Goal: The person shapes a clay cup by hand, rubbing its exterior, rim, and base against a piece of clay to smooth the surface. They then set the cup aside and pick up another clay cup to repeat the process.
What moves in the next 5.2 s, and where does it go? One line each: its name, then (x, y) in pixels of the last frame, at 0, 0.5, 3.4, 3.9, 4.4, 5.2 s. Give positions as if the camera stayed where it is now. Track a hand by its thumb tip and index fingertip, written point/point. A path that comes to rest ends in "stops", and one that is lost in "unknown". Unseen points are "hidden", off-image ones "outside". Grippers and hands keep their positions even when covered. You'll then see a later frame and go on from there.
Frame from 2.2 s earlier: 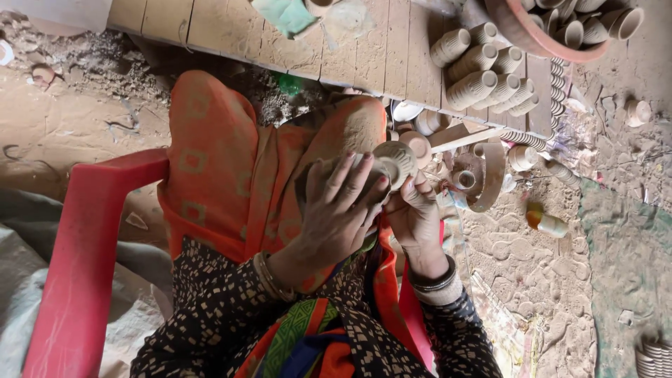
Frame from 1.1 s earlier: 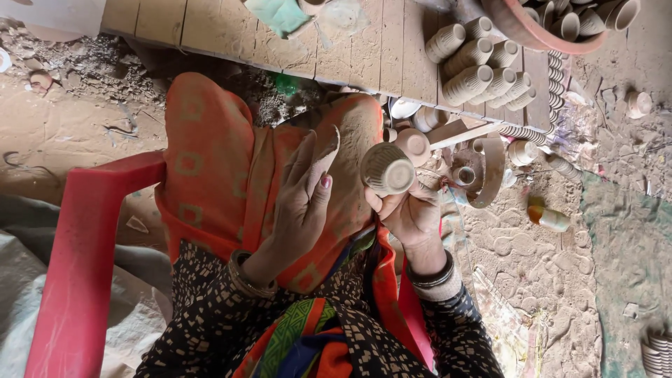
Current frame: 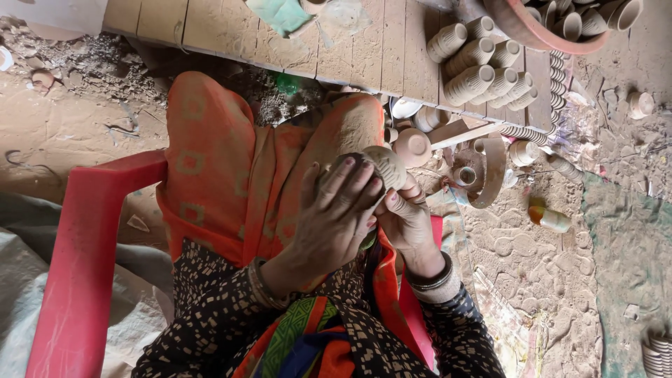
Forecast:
flat clay-colored smoothing piece: (341, 173) (344, 166) hidden hidden (479, 164) (299, 161)
left hand: (367, 211)/(373, 175) (369, 194)/(369, 162) unknown

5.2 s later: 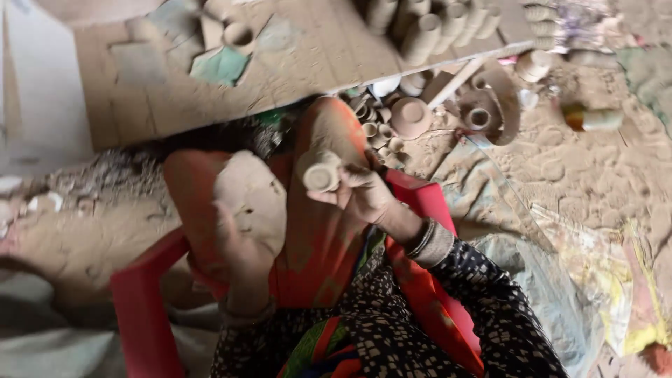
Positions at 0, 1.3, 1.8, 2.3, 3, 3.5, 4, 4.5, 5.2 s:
small ribbed clay cup: (321, 173) (301, 186) (319, 184) (293, 214) (320, 179) (333, 199) (330, 186) (335, 179) (330, 185)
flat clay-colored smoothing piece: (251, 202) (263, 191) (289, 177) (286, 175) (255, 208) (277, 210) (304, 209) (331, 196) (260, 178)
left hand: (218, 209)/(242, 184) (252, 200)/(260, 172) (311, 206)/(299, 176) (258, 189)/(282, 176) (209, 204)/(234, 177) (331, 224)/(331, 197) (338, 212)/(338, 195) (344, 207)/(342, 204) (318, 208)/(321, 187)
right hand: (341, 168)/(320, 158) (325, 192)/(314, 183) (319, 192)/(312, 186) (307, 222)/(303, 181) (328, 207)/(316, 159) (331, 166)/(316, 184) (331, 165)/(315, 167) (337, 155)/(320, 157) (330, 165)/(321, 173)

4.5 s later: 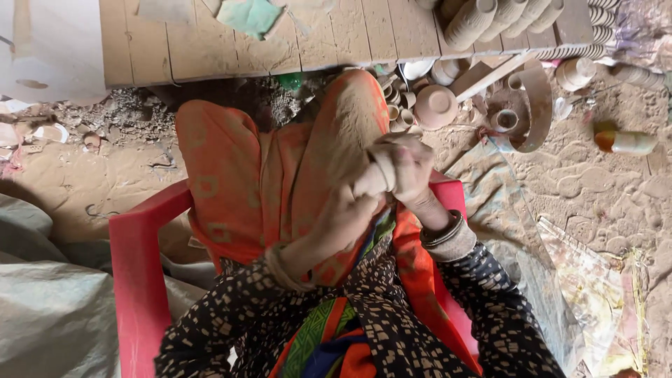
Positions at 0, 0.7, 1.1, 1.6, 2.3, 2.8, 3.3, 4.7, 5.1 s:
small ribbed clay cup: (384, 168) (367, 171) (390, 170) (385, 167) (389, 160) (377, 191) (399, 170) (448, 110) (571, 29)
flat clay-colored smoothing piece: (366, 183) (305, 144) (368, 186) (378, 192) (377, 183) (332, 185) (376, 217) (259, 148) (254, 151)
left hand: (376, 198)/(375, 195) (354, 191)/(364, 172) (381, 201)/(388, 196) (392, 202)/(389, 174) (387, 189)/(390, 193) (370, 215)/(377, 198) (381, 203)/(390, 185) (227, 139)/(249, 122) (222, 135)/(239, 125)
right hand: (396, 145)/(374, 141) (375, 151)/(362, 156) (401, 150)/(379, 142) (396, 158)/(376, 148) (395, 159)/(387, 140) (386, 171)/(370, 167) (411, 152)/(390, 145) (480, 109)/(464, 95) (572, 34)/(596, 22)

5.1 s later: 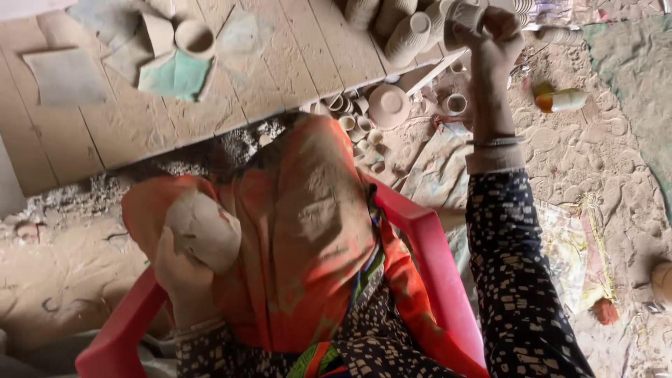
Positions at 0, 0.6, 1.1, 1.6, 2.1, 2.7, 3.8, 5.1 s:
small ribbed clay cup: (464, 23) (459, 5) (456, 8) (465, 16) (472, 1) stops
flat clay-colored smoothing piece: (204, 229) (194, 216) (189, 199) (183, 201) (182, 194) (177, 182) (194, 190) (264, 184)
left hand: (164, 229)/(179, 208) (153, 214)/(171, 198) (144, 192)/(170, 179) (137, 188)/(164, 175) (123, 184)/(148, 169) (128, 178)/(146, 167) (152, 191)/(172, 176) (204, 160)/(197, 147)
right hand: (465, 30)/(482, 16) (453, 7)/outside (483, 88)/(489, 78) (461, 30)/(477, 5) (479, 55)/(489, 45) (455, 148)/(468, 147) (429, 114)/(431, 108) (272, 174)/(269, 171)

